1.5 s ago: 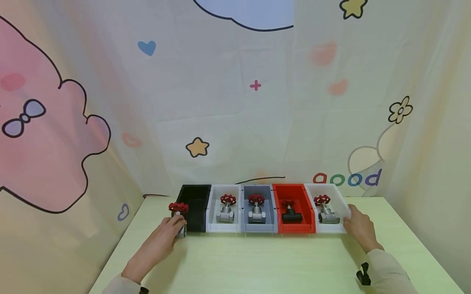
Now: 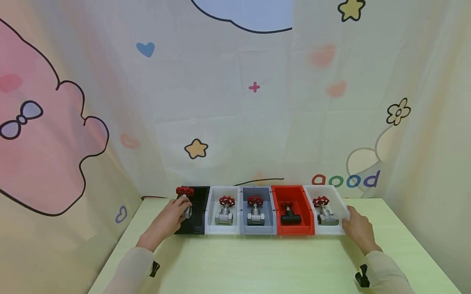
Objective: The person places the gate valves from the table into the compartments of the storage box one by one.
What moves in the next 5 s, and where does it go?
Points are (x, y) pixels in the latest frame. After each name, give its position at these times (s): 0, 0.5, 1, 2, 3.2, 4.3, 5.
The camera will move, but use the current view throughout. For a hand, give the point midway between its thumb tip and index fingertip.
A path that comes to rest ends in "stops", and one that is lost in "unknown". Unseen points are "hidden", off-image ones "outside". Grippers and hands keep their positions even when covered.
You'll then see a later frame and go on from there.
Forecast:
silver gate valve with red handwheel: (186, 202) (189, 202) (191, 202) (194, 205) (196, 208) (195, 208) hidden
left hand: (194, 207) (197, 206) (199, 206) (202, 208) (203, 211) (204, 207) (206, 202)

